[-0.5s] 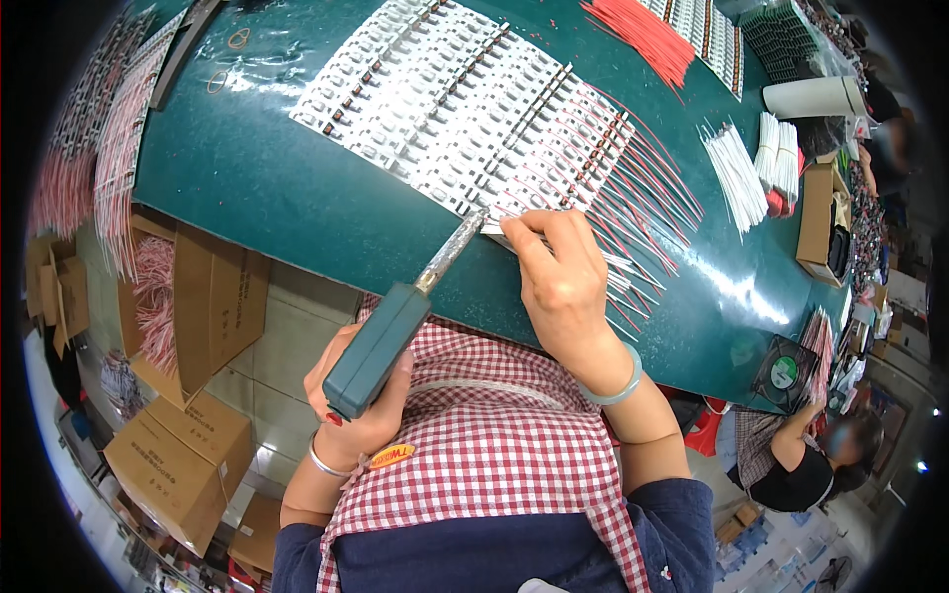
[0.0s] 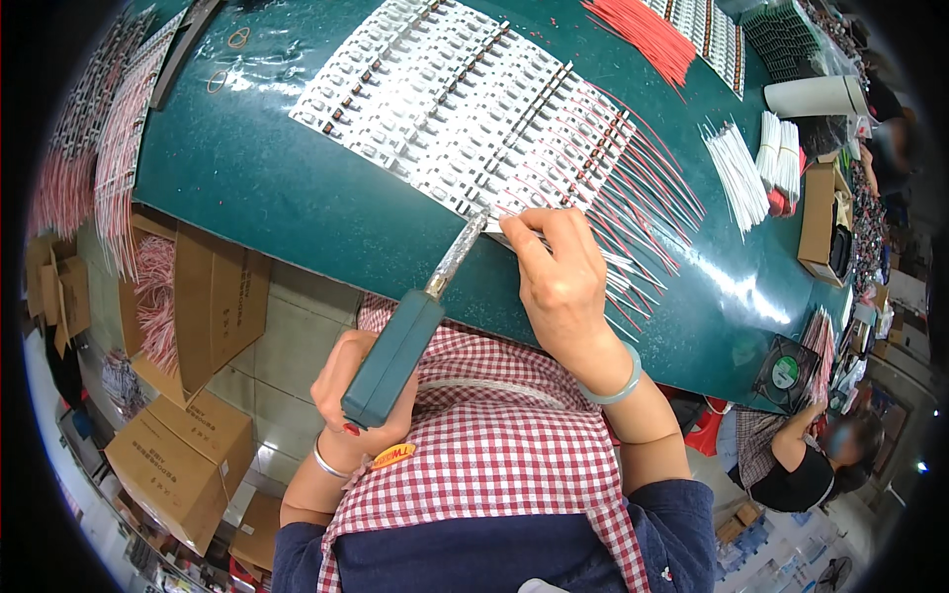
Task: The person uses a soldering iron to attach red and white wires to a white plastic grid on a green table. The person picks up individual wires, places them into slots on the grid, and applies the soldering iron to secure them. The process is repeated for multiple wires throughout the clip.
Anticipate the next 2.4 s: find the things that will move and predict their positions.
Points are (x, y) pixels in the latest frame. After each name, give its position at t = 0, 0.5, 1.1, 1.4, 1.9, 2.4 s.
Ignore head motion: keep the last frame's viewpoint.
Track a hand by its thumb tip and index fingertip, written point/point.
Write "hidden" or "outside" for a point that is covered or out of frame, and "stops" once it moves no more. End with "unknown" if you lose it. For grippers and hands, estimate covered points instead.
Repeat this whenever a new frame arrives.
green-handled soldering iron: (409, 332) (393, 333) (411, 319) (410, 320) (394, 322) (410, 309)
small bunch of white wires: (617, 270) (625, 267) (623, 257) (623, 256) (632, 254) (633, 245)
left hand: (411, 359)/(396, 339) (402, 361)/(391, 343) (411, 351)/(407, 333) (411, 351)/(405, 335) (405, 354)/(395, 334) (420, 339)/(408, 319)
right hand: (528, 251)/(515, 218) (529, 249)/(521, 221) (531, 240)/(519, 209) (528, 238)/(518, 208) (533, 233)/(524, 205) (541, 226)/(531, 195)

